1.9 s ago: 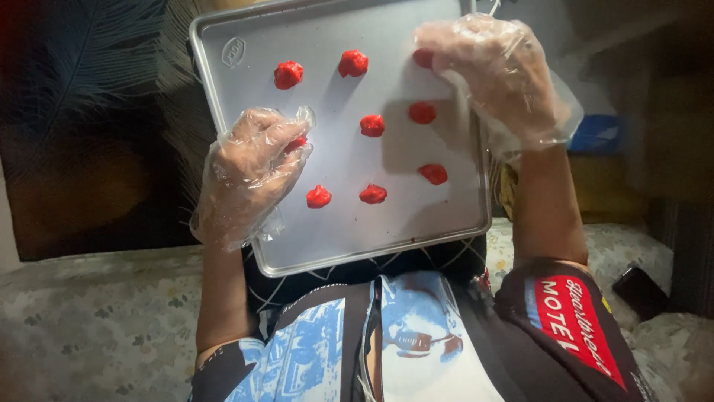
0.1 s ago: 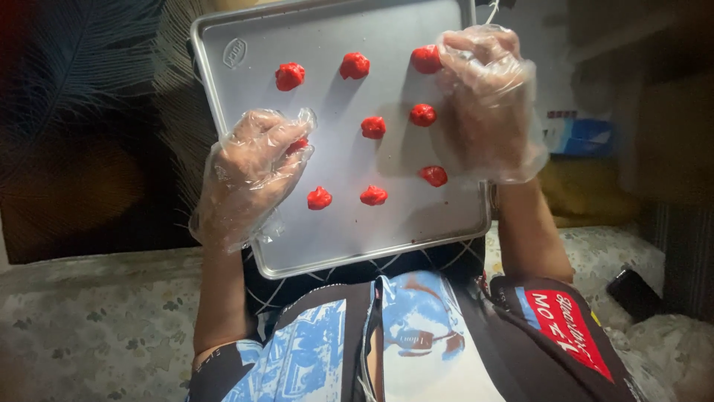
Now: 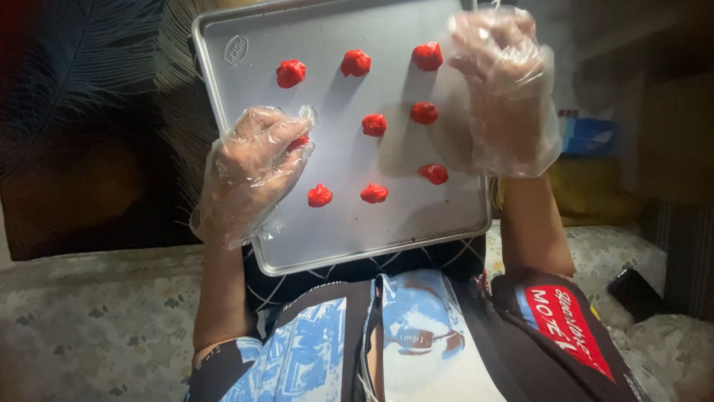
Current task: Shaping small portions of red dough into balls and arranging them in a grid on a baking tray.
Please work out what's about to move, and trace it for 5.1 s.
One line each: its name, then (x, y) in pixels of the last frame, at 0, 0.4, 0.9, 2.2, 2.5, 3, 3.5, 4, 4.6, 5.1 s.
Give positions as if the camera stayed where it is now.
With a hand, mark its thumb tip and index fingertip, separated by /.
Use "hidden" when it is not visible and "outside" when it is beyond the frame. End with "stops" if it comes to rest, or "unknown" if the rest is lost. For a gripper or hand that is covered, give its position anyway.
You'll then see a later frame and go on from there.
right hand: (478, 70)/(464, 61) (449, 64)/(419, 56) (443, 40)/(423, 57) (429, 78)/(431, 55) (435, 53)/(430, 35) (434, 53)/(430, 54) (439, 42)/(431, 33) (431, 57)/(430, 32) (449, 63)/(436, 42) (420, 64)/(404, 65)

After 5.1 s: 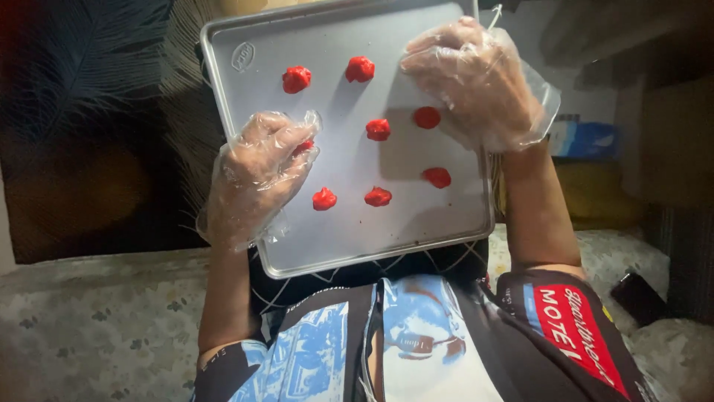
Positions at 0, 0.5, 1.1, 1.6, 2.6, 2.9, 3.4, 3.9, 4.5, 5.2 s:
right hand: (422, 70)/(406, 72) (424, 57)/(422, 59) (429, 86)/(423, 73) (428, 58)/(418, 53) (437, 47)/(430, 30) (443, 74)/(438, 39) (429, 58)/(414, 54) (438, 49)/(430, 53) (447, 45)/(433, 50) (450, 45)/(464, 14)

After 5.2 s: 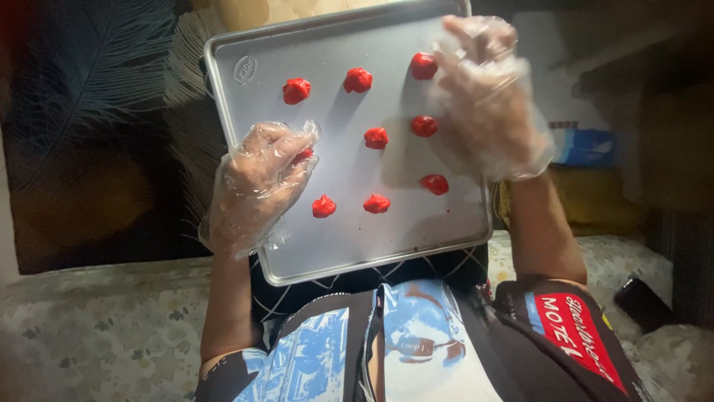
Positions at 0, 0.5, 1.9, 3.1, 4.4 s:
right hand: (445, 58)/(458, 30) (472, 31)/(453, 13) (412, 54)/(415, 70) (408, 88)/(403, 65) (423, 62)/(423, 49)

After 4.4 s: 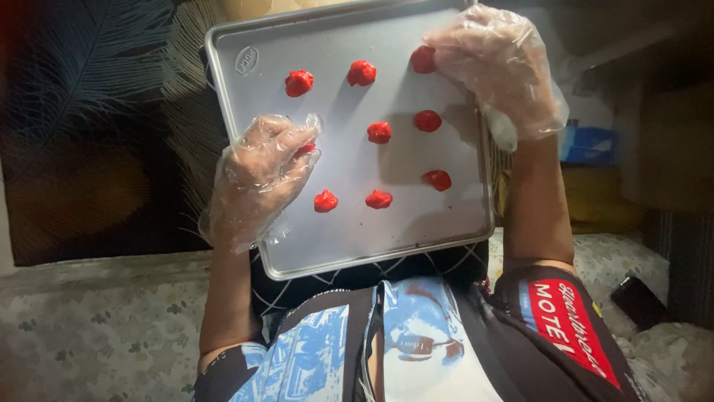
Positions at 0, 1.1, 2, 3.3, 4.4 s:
right hand: (428, 55)/(429, 41) (414, 64)/(420, 66) (440, 75)/(425, 73) (418, 53)/(417, 62) (423, 50)/(419, 51)

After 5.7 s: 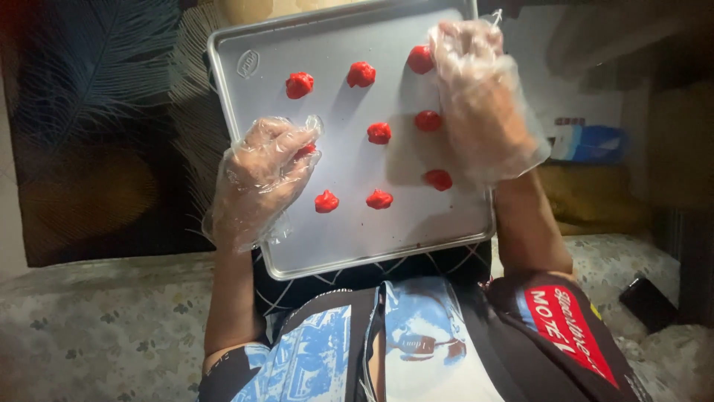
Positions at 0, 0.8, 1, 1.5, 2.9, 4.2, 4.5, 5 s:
right hand: (458, 64)/(450, 41) (420, 52)/(428, 64) (402, 60)/(408, 56) (428, 69)/(409, 50) (433, 44)/(424, 67) (417, 57)/(412, 69) (420, 65)/(419, 58) (410, 59)/(430, 68)

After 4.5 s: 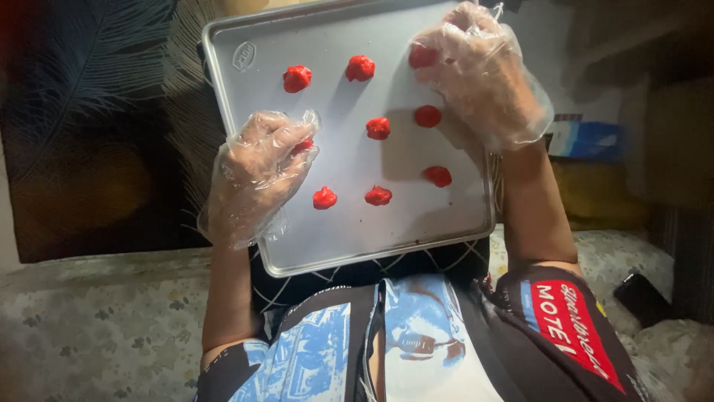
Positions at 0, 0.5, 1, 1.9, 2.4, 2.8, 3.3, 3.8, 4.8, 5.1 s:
right hand: (421, 59)/(420, 52) (410, 53)/(431, 63) (426, 47)/(433, 39) (420, 50)/(418, 43) (423, 66)/(418, 42) (414, 61)/(409, 49) (447, 46)/(433, 37) (413, 58)/(403, 36) (433, 38)/(425, 60) (418, 57)/(412, 49)

